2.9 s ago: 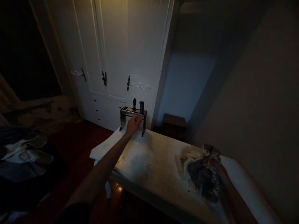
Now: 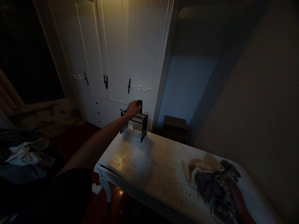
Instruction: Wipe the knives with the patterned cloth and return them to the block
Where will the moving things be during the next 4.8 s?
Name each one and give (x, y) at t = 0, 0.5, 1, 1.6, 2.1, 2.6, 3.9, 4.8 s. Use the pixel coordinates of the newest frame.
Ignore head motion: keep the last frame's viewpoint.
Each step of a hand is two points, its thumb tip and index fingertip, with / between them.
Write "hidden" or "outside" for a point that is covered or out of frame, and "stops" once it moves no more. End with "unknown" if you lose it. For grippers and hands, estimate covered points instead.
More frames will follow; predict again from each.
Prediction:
cleaver with black handle: (139, 116) (143, 109) (149, 99) (180, 155) (184, 159) (189, 158) (187, 160) (187, 160)
patterned cloth: (212, 184) (204, 181) (186, 173) (188, 177) (191, 178) (191, 180) (191, 178) (192, 175)
right hand: (222, 177)/(220, 177) (209, 171)/(208, 170) (191, 162)/(191, 161) (194, 165)/(194, 163) (200, 164)/(196, 164) (195, 165)/(194, 165) (197, 167)/(197, 167) (197, 167)/(196, 166)

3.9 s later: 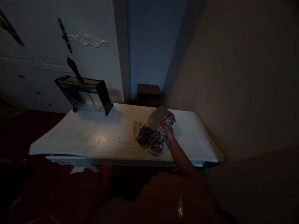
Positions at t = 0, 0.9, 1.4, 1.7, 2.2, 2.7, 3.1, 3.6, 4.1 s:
cleaver with black handle: (153, 121) (153, 121) (150, 121) (150, 122) (149, 112) (143, 108) (147, 104) (142, 108) hidden
patterned cloth: (157, 135) (158, 132) (158, 135) (158, 135) (155, 130) (149, 123) (145, 125) (153, 127) (145, 126)
right hand: (161, 125)/(162, 125) (161, 125)/(161, 125) (160, 126)/(161, 124) (159, 126)/(160, 124) (161, 120)/(160, 119) (152, 116)/(154, 104) (149, 122)/(140, 113) (155, 117)/(155, 109) (142, 121)/(139, 109)

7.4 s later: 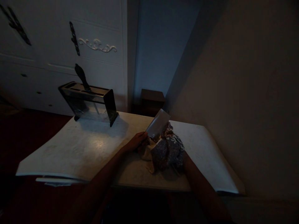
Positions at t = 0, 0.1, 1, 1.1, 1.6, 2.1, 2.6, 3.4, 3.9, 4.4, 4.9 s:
cleaver with black handle: (156, 126) (155, 126) (153, 120) (153, 120) (158, 124) (156, 122) (155, 120) stops
patterned cloth: hidden hidden (162, 152) (162, 151) (152, 158) stops
left hand: (148, 133)/(147, 141) (148, 133)/(147, 141) (141, 125)/(148, 134) (140, 125)/(148, 134) (144, 130)/(147, 142) unknown

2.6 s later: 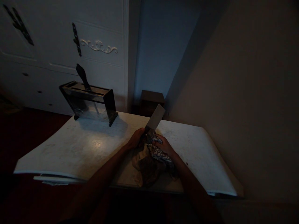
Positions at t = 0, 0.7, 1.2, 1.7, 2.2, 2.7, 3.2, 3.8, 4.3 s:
cleaver with black handle: (154, 120) (154, 120) (154, 119) (154, 119) (154, 119) (151, 118) (152, 120) (150, 118) (148, 117)
patterned cloth: (151, 159) (151, 159) (151, 159) (151, 159) (151, 159) (152, 158) (150, 158) (150, 159) (155, 145)
left hand: (144, 128)/(145, 137) (145, 128)/(146, 137) (146, 128)/(146, 135) (146, 129)/(146, 134) (147, 128)/(146, 134) (146, 128)/(146, 134) (146, 129)/(146, 135) (144, 128)/(146, 132) (142, 126)/(145, 131)
right hand: (152, 142)/(151, 136) (152, 143)/(150, 135) (152, 142)/(150, 136) (152, 141)/(150, 136) (152, 141)/(150, 136) (152, 142)/(150, 136) (152, 143)/(151, 138) (152, 142)/(151, 137) (166, 124)/(166, 124)

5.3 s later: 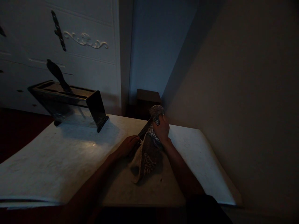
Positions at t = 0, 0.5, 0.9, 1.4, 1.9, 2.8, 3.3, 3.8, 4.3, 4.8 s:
cleaver with black handle: (145, 129) (148, 130) (146, 126) (143, 120) (149, 115) (147, 124) (143, 118) (141, 118) (141, 119) (137, 119)
patterned cloth: (149, 147) (158, 147) (164, 147) (152, 153) (148, 152) (157, 141) (148, 147) (147, 155) (149, 157) (152, 149)
left hand: (140, 137)/(140, 143) (142, 141)/(139, 143) (140, 139)/(138, 140) (136, 138)/(137, 135) (139, 139)/(140, 136) (139, 137)/(139, 138) (136, 133)/(137, 137) (127, 130)/(133, 142) (130, 130)/(134, 140) (131, 131)/(134, 134)
right hand: (155, 122)/(156, 116) (166, 122)/(164, 122) (172, 126)/(169, 126) (150, 131)/(155, 115) (142, 134)/(140, 121) (168, 111)/(166, 109) (144, 125)/(146, 113) (136, 143)/(130, 131) (142, 143)/(137, 134) (150, 125)/(150, 119)

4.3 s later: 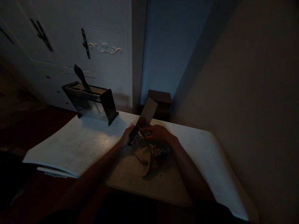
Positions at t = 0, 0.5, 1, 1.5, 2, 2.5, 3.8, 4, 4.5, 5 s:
cleaver with black handle: (145, 116) (142, 115) (144, 117) (147, 120) (143, 115) (143, 113) (158, 117) (160, 118) (159, 119) (145, 126)
patterned cloth: (151, 151) (155, 145) (149, 150) (154, 140) (155, 138) (155, 138) (146, 140) (148, 139) (147, 140) (151, 139)
left hand: (134, 125)/(138, 135) (135, 125)/(138, 129) (134, 125)/(138, 130) (136, 128)/(138, 135) (134, 125)/(138, 130) (139, 130)/(137, 128) (140, 136)/(138, 133) stops
right hand: (145, 137)/(141, 130) (154, 122)/(155, 117) (154, 119)/(152, 118) (170, 111)/(168, 111) (169, 111)/(168, 110) (166, 110)/(166, 108) (144, 129)/(144, 115) (147, 127)/(146, 114) (146, 128)/(144, 116) (155, 121)/(157, 111)

